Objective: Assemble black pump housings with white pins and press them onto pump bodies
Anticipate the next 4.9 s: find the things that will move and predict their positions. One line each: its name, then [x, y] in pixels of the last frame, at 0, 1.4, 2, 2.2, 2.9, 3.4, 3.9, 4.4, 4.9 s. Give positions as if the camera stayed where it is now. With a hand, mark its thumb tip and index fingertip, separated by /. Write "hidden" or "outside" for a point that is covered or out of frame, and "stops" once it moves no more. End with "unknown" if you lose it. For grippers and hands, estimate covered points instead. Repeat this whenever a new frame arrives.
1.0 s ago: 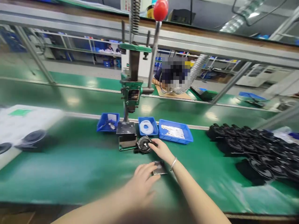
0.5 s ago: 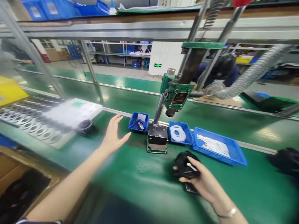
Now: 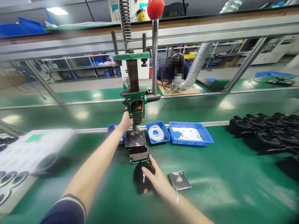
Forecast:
black pump housing with white pin: [143, 175] [147, 172] [147, 171] [150, 166] [152, 167] [150, 167] [150, 167] [150, 166] [153, 166]
translucent white sealing ring: hidden hidden hidden hidden hidden hidden [156, 134] [155, 142] [167, 144]
right hand: [143, 167]/[149, 155] [148, 164]/[149, 156] [148, 164]/[149, 155] [153, 162]/[155, 152] [153, 134]/[155, 134] [153, 134]/[156, 136] [154, 132]/[157, 136] [164, 137]/[162, 135] [167, 142]/[169, 145]

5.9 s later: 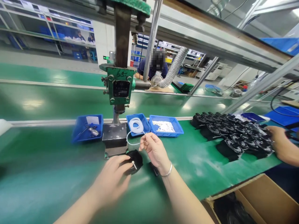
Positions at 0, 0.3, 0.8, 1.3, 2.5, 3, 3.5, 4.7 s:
black pump housing with white pin: [133, 162] [132, 162] [131, 163] [131, 163] [128, 166] [131, 166] [132, 165] [120, 166]
dark round pump body: outside outside outside outside outside outside [51, 173] [119, 183]
translucent white sealing ring: [135, 138] [140, 138] [138, 140] [139, 138] [135, 127] hidden hidden hidden
left hand: [126, 172]/[132, 166] [126, 172]/[133, 166] [126, 174]/[132, 168] [125, 174]/[132, 167] [122, 170]/[127, 159] [5, 155]/outside [50, 198]/[55, 158] [123, 196]/[112, 155]
right hand: [146, 135]/[144, 139] [142, 139]/[141, 139] [143, 138]/[140, 134] [141, 139]/[137, 135] [138, 132]/[137, 133] [133, 158]/[135, 154] [136, 155]/[127, 156] [120, 163]/[118, 160]

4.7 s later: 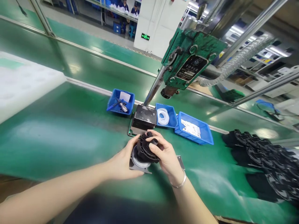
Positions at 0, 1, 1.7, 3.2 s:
black pump housing with white pin: [149, 148] [144, 156] [144, 156] [149, 144]
dark round pump body: [140, 161] [133, 159] [132, 159] [148, 161]
left hand: [141, 172]/[139, 135] [140, 176]/[140, 140] [140, 175]/[141, 141] [144, 162]/[150, 133]
right hand: [149, 145]/[147, 142] [142, 154]/[143, 146] [142, 154]/[144, 145] [232, 83]/[273, 43]

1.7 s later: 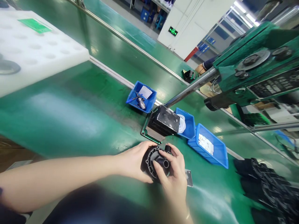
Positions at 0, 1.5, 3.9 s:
black pump housing with white pin: [158, 164] [175, 157] [165, 175]
dark round pump body: [148, 166] [183, 184] [169, 198]
left hand: [151, 184]/[156, 146] [165, 176]/[180, 146] [161, 186]/[163, 154]

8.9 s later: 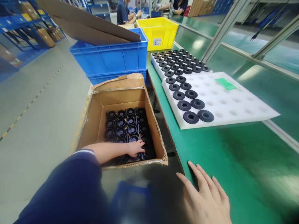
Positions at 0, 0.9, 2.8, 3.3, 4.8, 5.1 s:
dark round pump body: hidden hidden outside outside [250, 218] [237, 220]
left hand: [137, 155]/[145, 152] [145, 153]/[147, 150] unknown

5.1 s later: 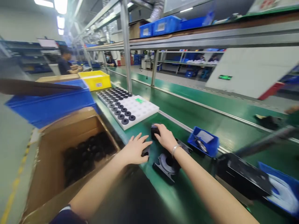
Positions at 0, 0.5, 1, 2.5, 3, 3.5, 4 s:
dark round pump body: [167, 166] [167, 166] [167, 166] [167, 166] [167, 166] [165, 167] [157, 152]
dark round pump body: [144, 151] [141, 146] [145, 146] [144, 140] [146, 139] [147, 139] [150, 140]
dark round pump body: [182, 148] [182, 148] [182, 148] [169, 136] [164, 135] [169, 136] [169, 136]
left hand: [148, 157]/[153, 141] [142, 152]/[147, 138] [139, 155]/[153, 140] [151, 144]/[156, 135] [151, 144]/[158, 134] [153, 143]/[158, 135] [156, 144]/[161, 137]
right hand: [156, 134]/[154, 126] [156, 131]/[151, 125] [156, 125]/[155, 121] [164, 142]/[165, 133] [157, 134]/[164, 134] [160, 171]/[165, 149] [151, 154]/[157, 141]

